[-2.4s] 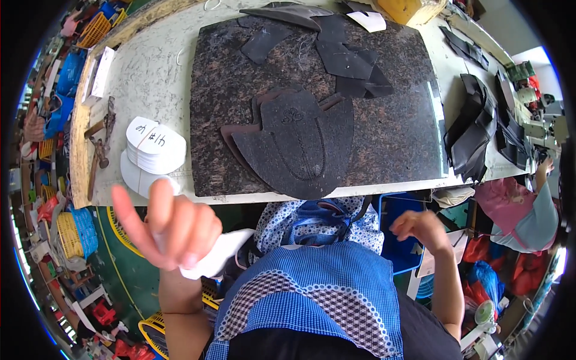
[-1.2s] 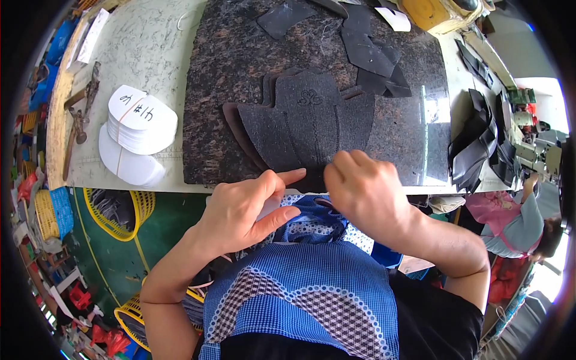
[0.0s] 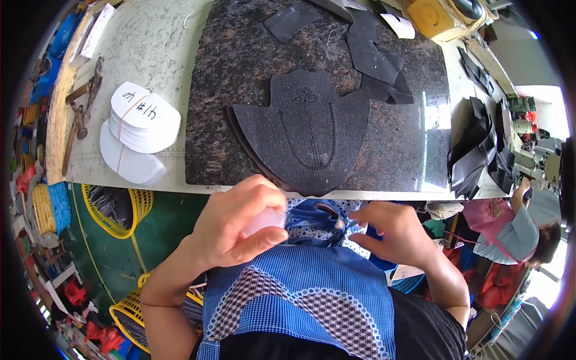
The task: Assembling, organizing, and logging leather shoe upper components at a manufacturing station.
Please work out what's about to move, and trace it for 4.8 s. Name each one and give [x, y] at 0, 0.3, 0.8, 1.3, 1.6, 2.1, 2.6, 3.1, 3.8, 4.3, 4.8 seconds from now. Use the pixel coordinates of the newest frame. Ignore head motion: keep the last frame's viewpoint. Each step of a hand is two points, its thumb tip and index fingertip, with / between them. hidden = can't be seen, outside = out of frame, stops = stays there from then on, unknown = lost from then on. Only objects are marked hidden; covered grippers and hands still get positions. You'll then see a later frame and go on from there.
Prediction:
white serrated toe reinforcement: [265, 222] [280, 230] [316, 166] [320, 157] [326, 164] [321, 167] stops
brown leather upper lining: [333, 9] [333, 9] [333, 9] [333, 9] [333, 9] outside [321, 22] [370, 137] [409, 22] [408, 94] [375, 275]
clear backing film: hidden hidden hidden hidden hidden hidden hidden hidden hidden [365, 87] [353, 257]
left hand: [294, 242]/[282, 206] [306, 251]/[304, 215] [293, 169]/[284, 121] [301, 216]/[323, 170] [324, 198]/[334, 152] [264, 12]/outside [326, 37]/[313, 38] [351, 112]/[328, 112] [373, 64]/[375, 76] [372, 117]/[371, 94] [372, 331]/[367, 323]
right hand: [357, 239]/[356, 226] [355, 245]/[352, 238] [338, 175]/[344, 167] [345, 160]/[365, 157] [347, 19]/[362, 17] outside [391, 36]/[361, 32] [375, 105]/[358, 115] [392, 89]/[381, 51] [378, 87]/[366, 83] [362, 254]/[354, 258]

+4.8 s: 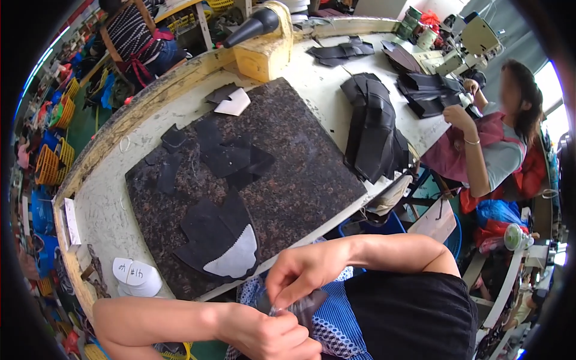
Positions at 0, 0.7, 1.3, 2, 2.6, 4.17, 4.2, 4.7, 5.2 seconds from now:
brown leather upper lining: [301, 310] [279, 293] [191, 239] [229, 196] [244, 285] [228, 244] [230, 244] [226, 243] [226, 243]
clear backing film: [279, 306] [349, 245] hidden hidden hidden hidden hidden hidden hidden
left hand: [310, 352]/[294, 348] [307, 321]/[303, 325] [144, 202]/[140, 213] [164, 175]/[179, 170] [228, 312]/[213, 297] [217, 241]/[213, 223] [222, 235]/[216, 214] [237, 233]/[225, 200] [239, 247]/[217, 204]
right hand: [281, 302]/[284, 305] [357, 246]/[354, 248] [241, 190]/[239, 193] [287, 100]/[230, 120] [286, 271]/[264, 231] [280, 278]/[258, 276] [274, 272]/[252, 267] [263, 259]/[247, 254] [260, 231]/[256, 224]

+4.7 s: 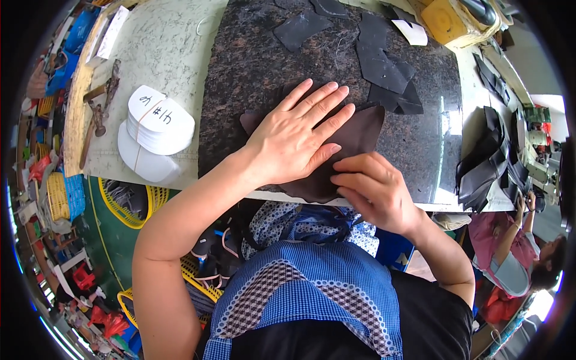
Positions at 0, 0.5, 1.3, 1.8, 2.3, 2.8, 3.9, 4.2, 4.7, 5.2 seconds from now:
brown leather upper lining: [324, 153] [324, 153] [309, 135] [211, 65] stops
yellow glue pot: [455, 22] [455, 22] [455, 22] [471, 31] [485, 60] [481, 72] [447, 20] stops
black cone cap: [480, 10] [480, 10] [480, 10] [480, 4] [514, 43] [515, 86] outside stops
yellow glue brush: hidden hidden hidden hidden hidden [486, 93] [486, 93] [479, 46] [339, 71] [386, 107]
left hand: [335, 147]/[350, 105] [325, 163]/[344, 103] [308, 111]/[316, 84] [288, 79]/[300, 57] [192, 85]/[192, 76] [482, 68]/[472, 31] outside [299, 113]/[315, 87] [299, 185]/[318, 137] [288, 169]/[308, 140]
right hand: [345, 195]/[338, 180] [378, 168]/[380, 158] [462, 102]/[476, 79] [468, 7]/[482, 12] [508, 19]/[510, 34] [525, 71]/[517, 79] [482, 13]/[479, 22] [498, 45]/[493, 52] [332, 65]/[345, 65] [378, 82]/[386, 88]

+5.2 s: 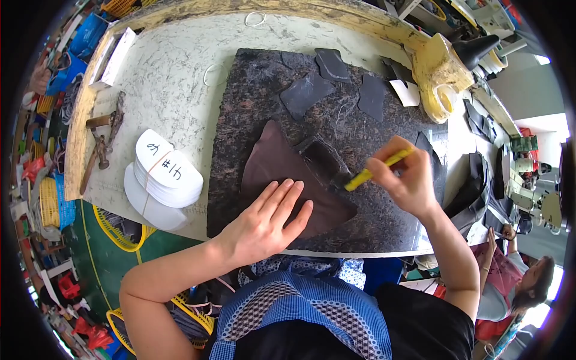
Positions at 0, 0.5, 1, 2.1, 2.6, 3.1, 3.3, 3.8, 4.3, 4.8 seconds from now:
brown leather upper lining: [290, 184] [290, 184] [290, 184] [290, 184] [290, 184] [290, 184] [290, 184] [219, 142] [289, 191] [298, 204]
yellow glue brush: [376, 169] [332, 144] [382, 170] [462, 99] stops
black leather tongue piece: [306, 94] [306, 94] [306, 94] [315, 217] [317, 169] [318, 166] [319, 164] [322, 148] stops
black leather tongue piece: [332, 65] [332, 65] [332, 65] [332, 65] [332, 65] [332, 65] [332, 65] [327, 60] [384, 54] [311, 212]
left hand: [287, 227]/[306, 203] [261, 233]/[278, 197] [283, 214]/[284, 189] [306, 229]/[302, 187] [304, 156]/[308, 130] [302, 154]/[303, 124] [301, 154]/[309, 121] [199, 180]/[216, 137] [285, 246]/[292, 221] [291, 198]/[277, 211]
right hand: [371, 155]/[378, 157] [327, 150]/[339, 145] [391, 150]/[395, 153] [336, 223]/[337, 215] [332, 188]/[340, 199] [330, 187]/[341, 200] [329, 187]/[341, 198] [336, 80]/[341, 73] [419, 76]/[408, 75] [337, 219]/[333, 229]

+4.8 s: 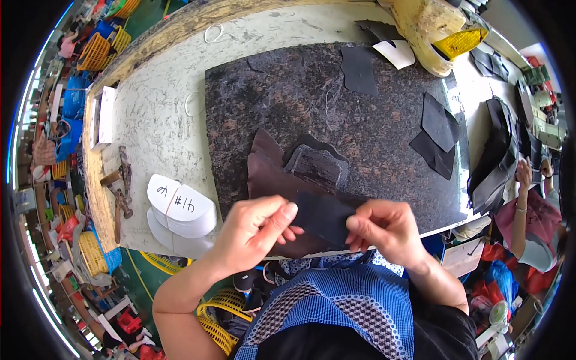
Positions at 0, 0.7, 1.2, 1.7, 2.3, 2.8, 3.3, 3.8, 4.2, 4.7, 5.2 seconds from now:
brown leather upper lining: [288, 189] [288, 189] [288, 189] [308, 208] [313, 198] [298, 198] [299, 202] [303, 201] [284, 206] [247, 219] [261, 206]
stack of brown-lined leather uppers: [301, 198] [301, 198] [301, 198] hidden hidden hidden hidden hidden [279, 199] [239, 227] [260, 207]
black leather tongue piece: [322, 216] [318, 174] [324, 165] [317, 156] [326, 167] [326, 167] [326, 167] [324, 169] [303, 171] [300, 181] [245, 151]
thin silver marking pen: hidden hidden hidden hidden hidden [377, 145] [392, 147] [391, 135] [309, 59] [303, 53] [297, 47]
white rubber band: [213, 33] [213, 33] [213, 33] [213, 33] [213, 33] [213, 33] [213, 33] [213, 33] [213, 33] [243, 72] [298, 149]
left hand: [297, 209]/[288, 223] [296, 168]/[282, 176] [321, 228]/[331, 177] [293, 194]/[246, 141] [300, 183]/[278, 124] [286, 172]/[263, 126] [285, 176]/[272, 141] [282, 180]/[272, 151] [258, 190]/[255, 181] [229, 218]/[233, 206] [208, 191]/[223, 175]
right hand: [351, 218]/[350, 228] [343, 180]/[351, 190] [348, 177]/[357, 162] [335, 174]/[344, 153] [364, 12]/[365, 13] [371, 143]/[362, 146] [376, 148]/[366, 150] [362, 136]/[356, 129] [327, 49]/[311, 35] [220, 41]/[226, 41] [354, 124]/[319, 124]

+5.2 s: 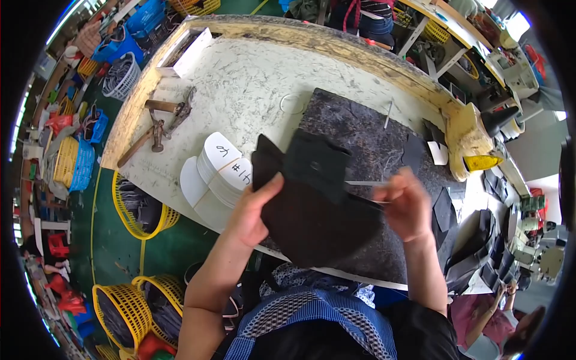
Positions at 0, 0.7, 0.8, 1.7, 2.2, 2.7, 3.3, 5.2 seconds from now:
black embossed leather upper: hidden [341, 171] [360, 187] hidden hidden hidden hidden hidden
brown leather upper lining: [311, 211] [327, 172] [349, 188] [377, 198] [519, 204] [486, 198] [486, 198] hidden
stack of brown-lined leather uppers: [311, 211] [326, 164] [348, 181] [374, 197] [519, 204] [486, 198] [486, 198] hidden
black leather tongue piece: [317, 165] hidden hidden [409, 179] [512, 173] hidden hidden hidden
white rubber band: [364, 184] [353, 177] [377, 197] [425, 231] [499, 191] hidden hidden hidden
labeled bundle of white inserts: [225, 167] [225, 167] [225, 167] [225, 167] [225, 167] [225, 167] [209, 166] [177, 224]
plain bundle of white inserts: [200, 192] [200, 192] [200, 192] [200, 192] [200, 192] [200, 192] [204, 187] [172, 242]
left hand: [285, 176]/[298, 171] [328, 162]/[324, 141] [346, 174]/[344, 154] [401, 243]/[406, 222] [380, 222]/[382, 212] [260, 238]/[251, 228] [197, 187]/[183, 173] [212, 293]/[209, 281]
right hand: [410, 184]/[387, 175] [363, 231]/[377, 204] [393, 223]/[416, 197] [429, 213]/[414, 207] [517, 204]/[512, 201] unknown

